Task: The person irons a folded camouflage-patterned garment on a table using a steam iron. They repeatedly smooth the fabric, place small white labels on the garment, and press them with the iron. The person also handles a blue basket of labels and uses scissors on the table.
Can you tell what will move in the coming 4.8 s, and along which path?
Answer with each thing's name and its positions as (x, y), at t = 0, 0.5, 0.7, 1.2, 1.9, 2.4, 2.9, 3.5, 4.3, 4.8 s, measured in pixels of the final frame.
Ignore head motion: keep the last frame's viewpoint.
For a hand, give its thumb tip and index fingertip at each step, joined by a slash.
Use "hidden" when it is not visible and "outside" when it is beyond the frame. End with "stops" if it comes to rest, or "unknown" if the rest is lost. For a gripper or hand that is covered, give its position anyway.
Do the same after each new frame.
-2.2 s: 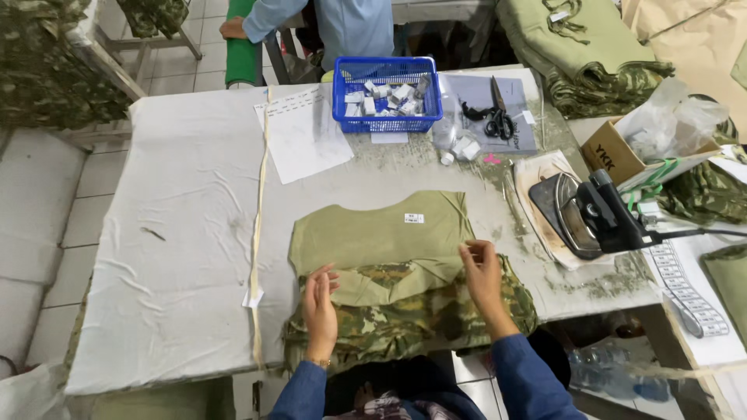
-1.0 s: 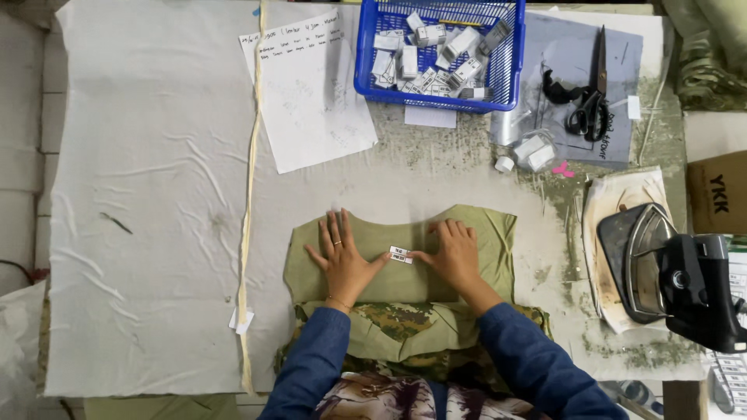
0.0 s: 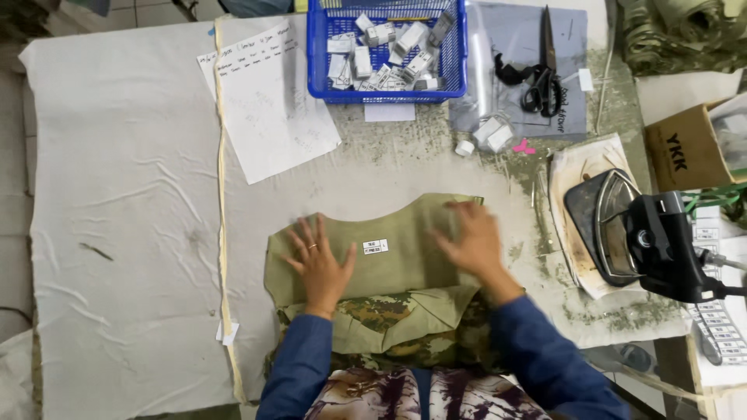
black steam iron: (656, 241) (585, 239) (421, 250) (568, 240) (634, 258) stops
small white printed label: hidden hidden hidden hidden hidden hidden (486, 135) (397, 217) (385, 254) (381, 241)
olive and camouflage shirt panel: (379, 321) (379, 321) (379, 321) (382, 325) (377, 274) (384, 262) stops
left hand: (352, 245)/(317, 213) (327, 321)/(321, 298) (357, 346)/(357, 320) (348, 344)/(344, 333) (308, 283)/(298, 276) (296, 216)/(294, 214) (280, 220)/(270, 206) (400, 229)/(388, 211) (384, 253)/(373, 214) (369, 249)/(322, 211)
right hand: (428, 235)/(443, 205) (565, 214)/(579, 195) (384, 266)/(390, 231) (549, 210)/(562, 201) (456, 269)/(460, 254) (456, 193)/(479, 197) (492, 144)/(501, 130) (405, 221)/(403, 210) (388, 247)/(385, 240) (393, 244)/(415, 226)

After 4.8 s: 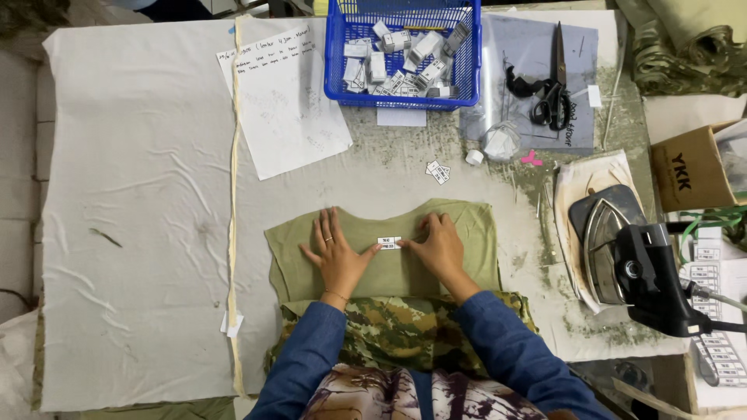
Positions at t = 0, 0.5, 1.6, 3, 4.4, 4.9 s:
black steam iron: (637, 271) (637, 271) (480, 251) (632, 281) stops
small white printed label: (439, 173) (439, 173) (439, 173) (439, 173) (391, 246) (383, 246)
olive and camouflage shirt panel: hidden hidden (398, 331) (383, 265) stops
left hand: (377, 250)/(332, 210) (378, 246)/(340, 208) (372, 349)/(363, 342) (324, 244)/(302, 240) (394, 269)/(389, 235) (371, 249)/(343, 224)
right hand: (400, 246)/(423, 230) (407, 245)/(427, 224) (452, 239)/(470, 220) (451, 214)/(459, 216) (386, 251)/(392, 242) (388, 246)/(390, 235)

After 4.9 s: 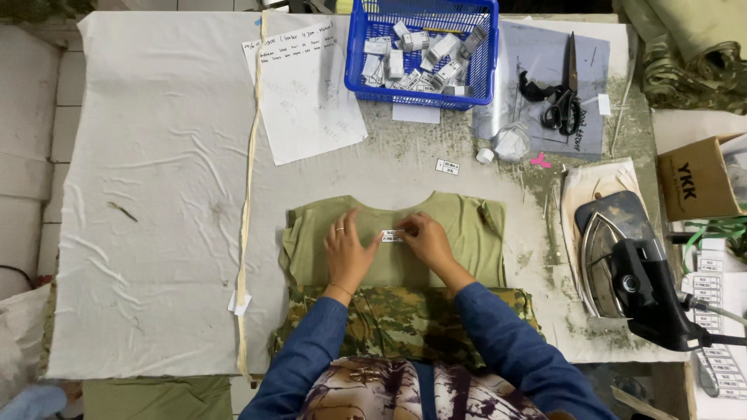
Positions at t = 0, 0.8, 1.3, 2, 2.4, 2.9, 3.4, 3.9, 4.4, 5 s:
black steam iron: (634, 283) (634, 283) (445, 238) (632, 259) (636, 271) stops
small white printed label: (447, 167) (447, 167) (447, 167) (447, 167) (447, 167) (447, 167) (444, 165) (442, 169) (398, 241) (400, 234)
olive and camouflage shirt panel: hidden hidden hidden (405, 302) (399, 295) (401, 255) stops
left hand: (381, 236)/(356, 210) (333, 233)/(311, 210) (335, 292)/(331, 272) (359, 288)/(357, 297) (362, 294)/(365, 266) (359, 228)/(337, 224) (325, 190)/(323, 177) (396, 247)/(397, 232) (397, 250)/(383, 247) (389, 240)/(353, 207)
right hand: (397, 236)/(399, 226) (616, 220)/(653, 219) (397, 240)/(410, 216) (629, 209)/(652, 223) (423, 335)/(429, 292) (447, 205)/(463, 209) (449, 175)/(449, 158) (443, 177)/(444, 166) (405, 242)/(405, 235) (413, 237)/(432, 227)

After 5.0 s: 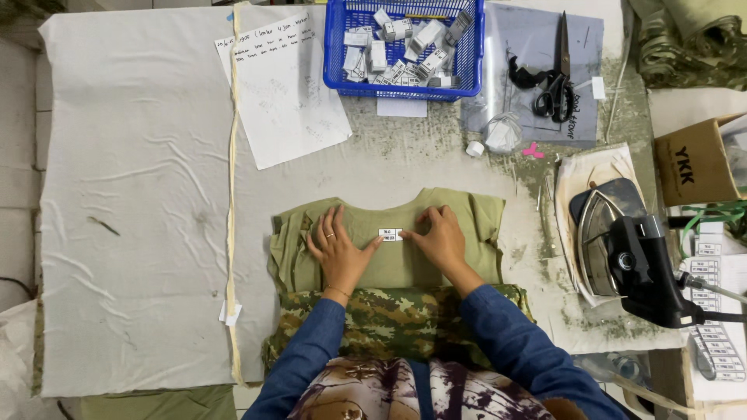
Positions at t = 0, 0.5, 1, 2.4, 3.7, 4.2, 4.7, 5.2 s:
black steam iron: (630, 260) (630, 253) (431, 241) (628, 262) stops
olive and camouflage shirt panel: hidden hidden hidden (421, 316) (389, 305) (385, 253) (386, 248) (390, 257)
left hand: (379, 241)/(340, 209) (336, 252)/(312, 232) (336, 308)/(329, 296) (422, 352)/(412, 323) (327, 309)/(330, 300) (335, 217)/(321, 208) (331, 203)/(319, 199) (445, 231)/(449, 216)
right hand: (404, 236)/(423, 225) (628, 222)/(667, 227) (391, 256)/(415, 223) (444, 332)/(442, 328) (480, 336)/(478, 325) (463, 206)/(454, 199) (452, 192)/(458, 185) (470, 306)/(470, 298)

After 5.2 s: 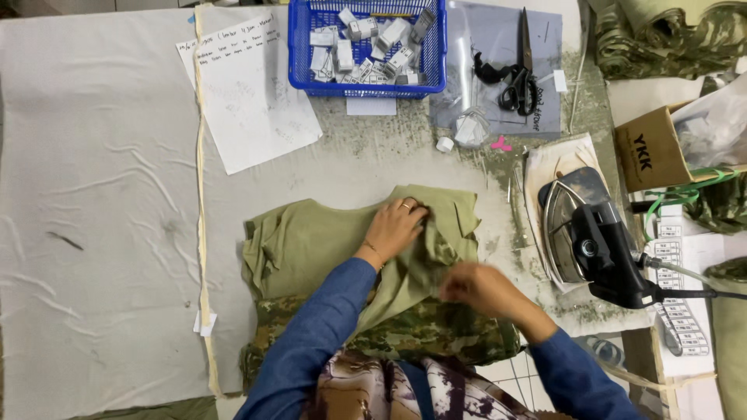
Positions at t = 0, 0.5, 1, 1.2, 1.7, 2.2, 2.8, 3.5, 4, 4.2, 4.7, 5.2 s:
black steam iron: (595, 247) (595, 247) (595, 247) (595, 247) (595, 247) (595, 247) (595, 247) (409, 235) (545, 229) (577, 236) (591, 243) (591, 243)
small white printed label: hidden hidden (476, 159) (367, 232) (360, 236) stops
olive and camouflage shirt panel: hidden hidden hidden hidden hidden hidden hidden hidden (375, 300) (378, 292) (373, 259) (386, 310)
left hand: (420, 228)/(423, 213) (387, 230)/(398, 206) (335, 242)/(328, 214) (327, 236)/(311, 209) (349, 235)/(306, 205) (353, 241)/(307, 203) (350, 240)/(314, 202) (366, 334)/(344, 307) (338, 327)/(334, 310) (338, 311)/(338, 301) (281, 242)/(287, 235) (312, 354)/(312, 321)
right hand: (445, 300)/(445, 292) (480, 143)/(483, 136) (463, 147)/(461, 145) (383, 238)/(377, 238) (373, 239)/(386, 227) (375, 237)/(397, 225) (387, 231)/(406, 212) (362, 253)/(371, 225) (520, 194)/(540, 192) (568, 203)/(605, 201) (466, 221)/(459, 212) (471, 312)/(464, 304)

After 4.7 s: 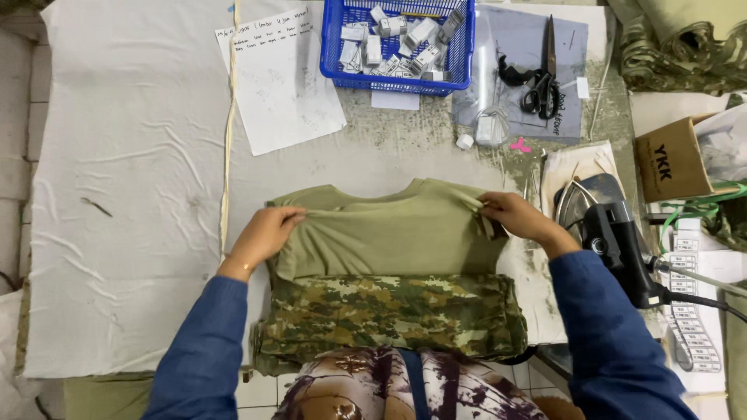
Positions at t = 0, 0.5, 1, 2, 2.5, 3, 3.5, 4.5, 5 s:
small white printed label: hidden hidden hidden hidden hidden (494, 113) (373, 224) (380, 218) (381, 216)
olive and camouflage shirt panel: (388, 243) (397, 294) (403, 305) (390, 236) stops
left hand: (301, 216)/(307, 211) (324, 326)/(325, 296) (326, 298)/(329, 307) (314, 202)/(314, 206) (316, 181)/(308, 183) (340, 208)/(335, 180) (376, 219)/(375, 211) (370, 228)/(329, 192) (352, 220)/(323, 193)
right hand: (482, 211)/(475, 202) (482, 299)/(475, 292) (482, 317)/(473, 318) (468, 199)/(466, 193) (465, 183)/(470, 184) (492, 115)/(499, 107) (388, 235)/(387, 217) (389, 218)/(405, 205) (463, 201)/(482, 182)

